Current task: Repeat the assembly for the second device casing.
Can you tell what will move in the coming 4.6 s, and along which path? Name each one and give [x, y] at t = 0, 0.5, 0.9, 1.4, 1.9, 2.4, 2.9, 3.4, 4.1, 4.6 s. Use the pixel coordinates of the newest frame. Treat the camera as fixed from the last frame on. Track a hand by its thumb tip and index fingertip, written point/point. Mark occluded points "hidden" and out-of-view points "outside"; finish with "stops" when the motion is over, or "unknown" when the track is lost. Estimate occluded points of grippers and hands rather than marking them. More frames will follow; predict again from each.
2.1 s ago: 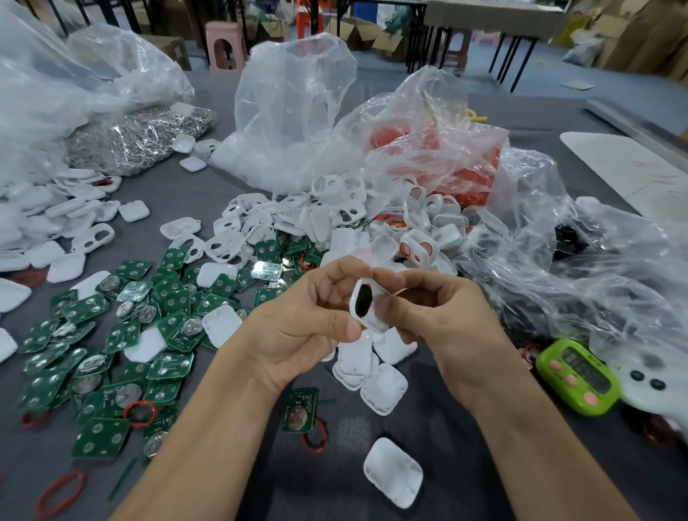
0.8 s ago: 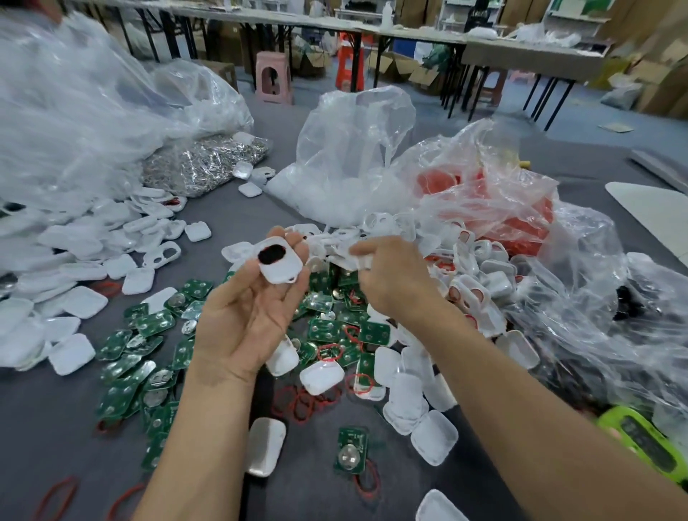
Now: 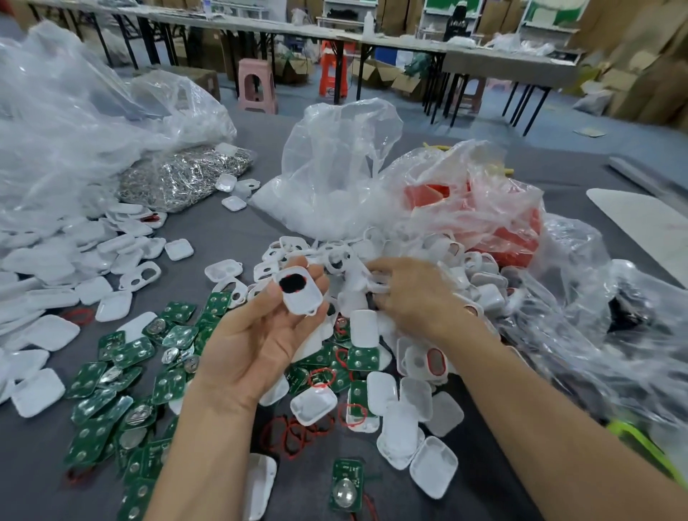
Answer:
white front casing with dark window: [299, 290] [322, 299] [396, 343] [419, 352] [432, 364] [421, 353] [432, 374] [397, 342] [267, 292] [275, 294]
translucent white insert: hidden [436, 287] [464, 333] [417, 366] [432, 359] [419, 351] [431, 371] [397, 339] [265, 289] [274, 292]
left hand: [281, 288]/[307, 264] [311, 293]/[334, 274] [399, 334]/[414, 320] [426, 347]/[436, 322] [431, 358]/[445, 337] [428, 348]/[433, 322] [438, 366]/[449, 338] [399, 335]/[415, 310] [260, 292]/[290, 262] [269, 288]/[294, 261]
right hand: [379, 295]/[362, 268] [427, 295]/[417, 282] [463, 328]/[471, 320] [417, 370]/[413, 361] [453, 351]/[449, 338] [439, 373]/[417, 346] [442, 348]/[433, 320] [459, 302]/[439, 304] [297, 300]/[291, 287] [317, 337]/[319, 343]

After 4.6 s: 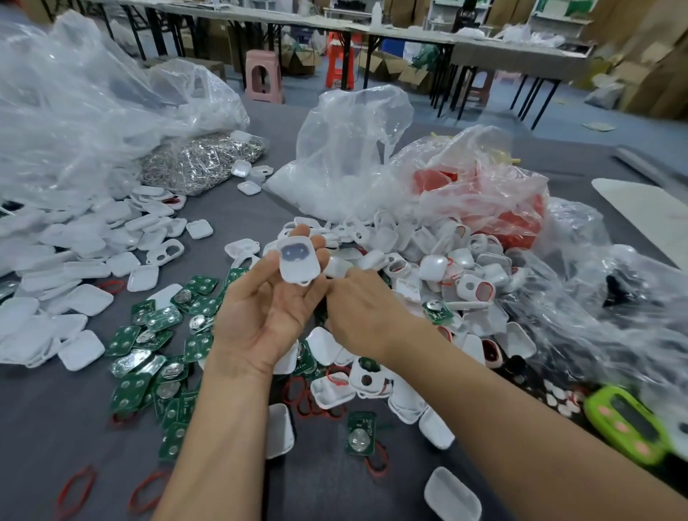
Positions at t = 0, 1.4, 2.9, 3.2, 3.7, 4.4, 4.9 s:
white front casing with dark window: [298, 260] [430, 329] [436, 334] [446, 326] [449, 335] [443, 336] [440, 339]
translucent white insert: [297, 258] [428, 325] hidden hidden hidden hidden hidden
left hand: [294, 253]/[314, 232] [436, 321]/[446, 301] [446, 329]/[444, 312] [448, 324]/[439, 314] [437, 325]/[454, 311] [434, 318]/[448, 305] [430, 322]/[451, 311]
right hand: [332, 307]/[335, 310] [453, 322]/[458, 315] [439, 313]/[460, 294] [451, 306]/[443, 306] [448, 316]/[452, 312] [453, 321]/[448, 314] [448, 324]/[441, 318]

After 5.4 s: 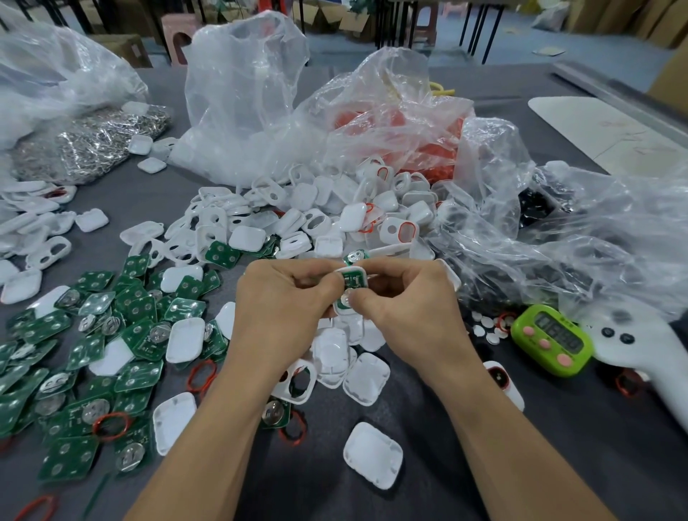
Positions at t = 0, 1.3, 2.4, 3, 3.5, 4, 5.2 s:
white front casing with dark window: [350, 291] [316, 268] [343, 275] [350, 277] [352, 281] [365, 294] [381, 290]
green circuit board with coin battery: [350, 289] [315, 267] [342, 274] hidden hidden hidden hidden
white back cover: hidden [400, 288] [366, 274] [355, 277] [353, 279] [367, 295] [381, 290]
left hand: [336, 275]/[350, 262] [307, 256]/[321, 256] [324, 271]/[345, 256] [333, 275]/[358, 260] [345, 283]/[355, 255] [350, 293]/[375, 262] [368, 282]/[375, 261]
right hand: [352, 294]/[345, 269] [388, 297]/[397, 279] [374, 292]/[366, 255] [359, 295]/[364, 270] [356, 292]/[363, 274] [364, 270]/[360, 259] [382, 268]/[373, 266]

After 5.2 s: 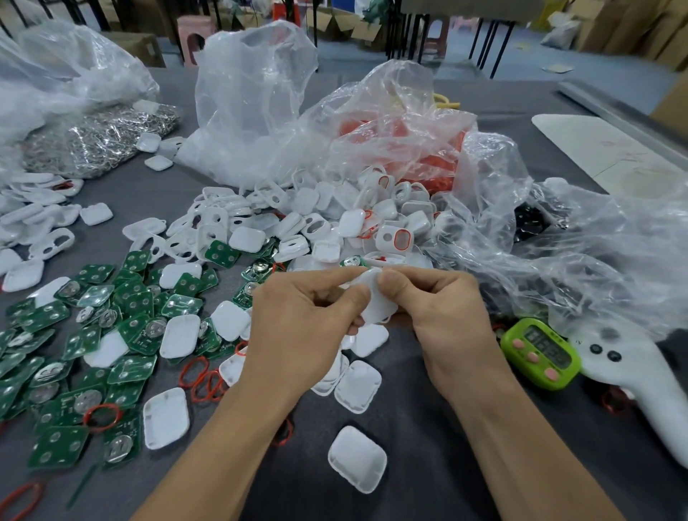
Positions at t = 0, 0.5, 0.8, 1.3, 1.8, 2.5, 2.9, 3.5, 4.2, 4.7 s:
white front casing with dark window: [373, 295] [362, 285] [366, 290] [366, 268] [364, 279] [377, 288] [369, 293] [365, 290] [367, 287] [369, 295]
white back cover: [373, 295] [362, 285] [366, 290] [366, 265] [364, 274] hidden hidden hidden hidden hidden
left hand: [360, 288]/[368, 267] [349, 267]/[359, 256] [364, 281]/[367, 255] [376, 283]/[376, 259] [369, 279]/[374, 255] [367, 282]/[365, 252] [363, 288]/[364, 254] [372, 297]/[377, 258] [375, 296]/[386, 260] [369, 302]/[386, 265]
right hand: [375, 274]/[366, 272] [369, 282]/[355, 271] [380, 283]/[372, 262] [377, 279]/[366, 267] [375, 286]/[369, 267] [375, 296]/[365, 270] [371, 306]/[353, 271] [365, 307]/[348, 273] [366, 305]/[349, 278] [366, 317]/[350, 288]

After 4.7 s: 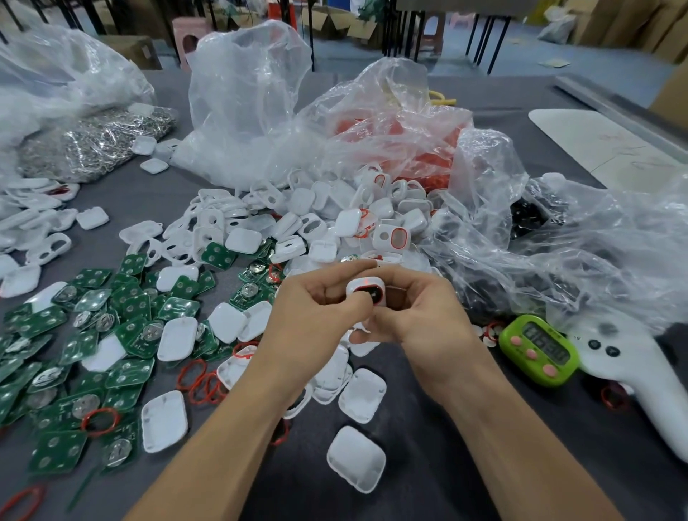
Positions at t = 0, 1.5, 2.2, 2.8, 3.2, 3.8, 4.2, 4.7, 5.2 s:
white front casing with dark window: [365, 294] [364, 298] [377, 288] [366, 279] [363, 280] [366, 287] [371, 296] [362, 294] [365, 294]
left hand: [365, 302]/[382, 264] [361, 293]/[368, 271] [372, 287]/[368, 279] [355, 289]/[363, 259] [370, 294]/[369, 257] [368, 276]/[363, 260] [364, 289]/[373, 270] [357, 288]/[365, 273] [363, 297]/[371, 274]
right hand: [363, 317]/[347, 288] [369, 308]/[347, 280] [377, 308]/[360, 268] [380, 285]/[372, 267] [367, 291]/[370, 272] [370, 289]/[368, 264] [375, 291]/[371, 277] [370, 294]/[364, 279] [372, 289]/[366, 275]

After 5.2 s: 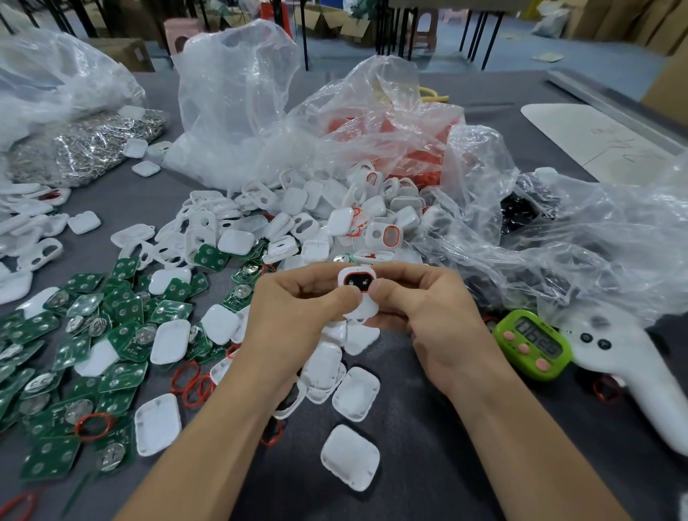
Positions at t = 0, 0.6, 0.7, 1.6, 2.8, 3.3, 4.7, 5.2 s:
left hand: [355, 296]/[363, 272] [353, 297]/[361, 271] [353, 296]/[364, 271] [353, 282]/[361, 267] [349, 297]/[366, 271] [349, 292]/[362, 266] [356, 291]/[366, 267] [355, 294]/[367, 270]
right hand: [365, 287]/[358, 273] [360, 294]/[355, 275] [360, 299]/[356, 276] [361, 288]/[360, 277] [364, 300]/[359, 281] [366, 308]/[354, 278] [367, 288]/[361, 273] [366, 291]/[361, 277]

